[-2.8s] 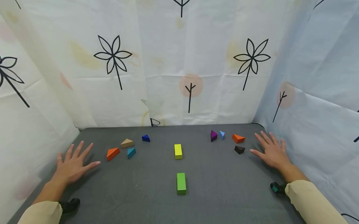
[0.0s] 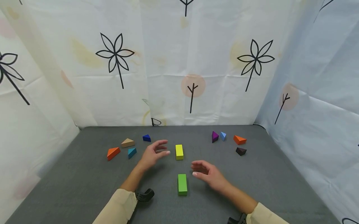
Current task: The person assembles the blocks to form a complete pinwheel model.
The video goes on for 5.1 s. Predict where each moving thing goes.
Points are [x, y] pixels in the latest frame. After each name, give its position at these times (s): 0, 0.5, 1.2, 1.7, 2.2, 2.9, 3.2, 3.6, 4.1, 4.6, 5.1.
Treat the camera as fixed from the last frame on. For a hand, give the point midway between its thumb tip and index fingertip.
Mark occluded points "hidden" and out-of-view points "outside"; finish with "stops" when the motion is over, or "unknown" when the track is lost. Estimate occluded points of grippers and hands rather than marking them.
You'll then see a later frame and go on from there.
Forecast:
green rectangular block: [182, 184] [182, 184] [183, 184] [183, 184] [184, 179] [188, 170] [187, 172] [185, 172] stops
left hand: [167, 147] [174, 149] [177, 150] [177, 152] [176, 150] [179, 154] stops
right hand: [192, 170] [187, 176] [183, 183] [183, 184] [185, 179] [188, 171] [188, 172] [187, 172] [184, 173] stops

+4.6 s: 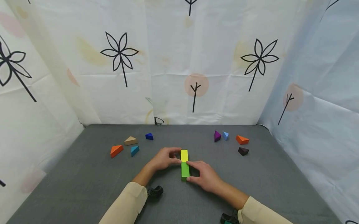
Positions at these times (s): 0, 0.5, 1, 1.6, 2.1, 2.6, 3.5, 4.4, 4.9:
dark brown triangular block: [243, 151] [243, 151] [243, 151] [243, 151] [243, 151] [243, 151] hidden [243, 151] [237, 147]
left hand: [181, 156] [181, 155] [182, 156] [186, 164] stops
right hand: [185, 171] [185, 171] [186, 172] [186, 172] [187, 173] [200, 162] [235, 149] [243, 153] [239, 147]

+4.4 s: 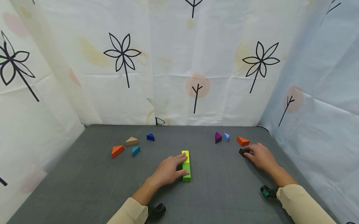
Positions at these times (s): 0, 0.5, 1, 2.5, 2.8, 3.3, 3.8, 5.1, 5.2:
dark brown triangular block: [244, 152] [238, 148] [225, 139] [198, 141] [193, 143] [188, 147] [185, 147] stops
right hand: [245, 154] [240, 149] [225, 139] [198, 140] [194, 143] [188, 147] [186, 147] stops

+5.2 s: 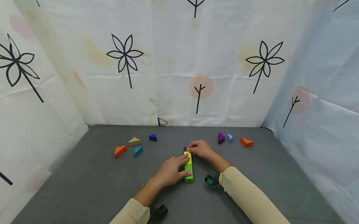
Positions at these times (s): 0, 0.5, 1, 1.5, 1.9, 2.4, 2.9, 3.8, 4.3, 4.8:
purple triangular block: [221, 138] [221, 138] [221, 138] [221, 138] [221, 138] [220, 139] [217, 141] [215, 139] [210, 136] [204, 138]
right hand: [186, 150] [192, 145] [202, 136] [214, 134] [216, 137] [217, 139] [217, 140] [214, 140] [208, 138] [203, 140]

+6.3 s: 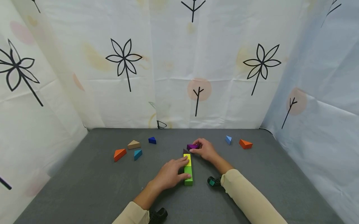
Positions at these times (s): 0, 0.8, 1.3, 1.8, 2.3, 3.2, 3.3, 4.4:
right hand: [191, 149] [190, 149] [189, 150] [189, 150] [189, 150] [191, 148] [193, 147] [217, 136]

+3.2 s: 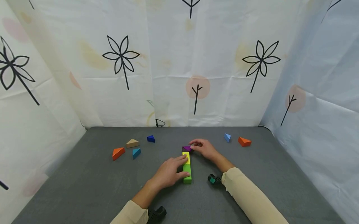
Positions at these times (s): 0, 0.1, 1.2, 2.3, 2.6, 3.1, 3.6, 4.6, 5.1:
light blue triangular block: [227, 137] [227, 137] hidden [227, 137] [226, 137] [222, 139] [217, 137] [199, 137] [193, 140]
right hand: [190, 146] [191, 145] [216, 134] [225, 137] [225, 137] [222, 138] [217, 137] [198, 138] [192, 140]

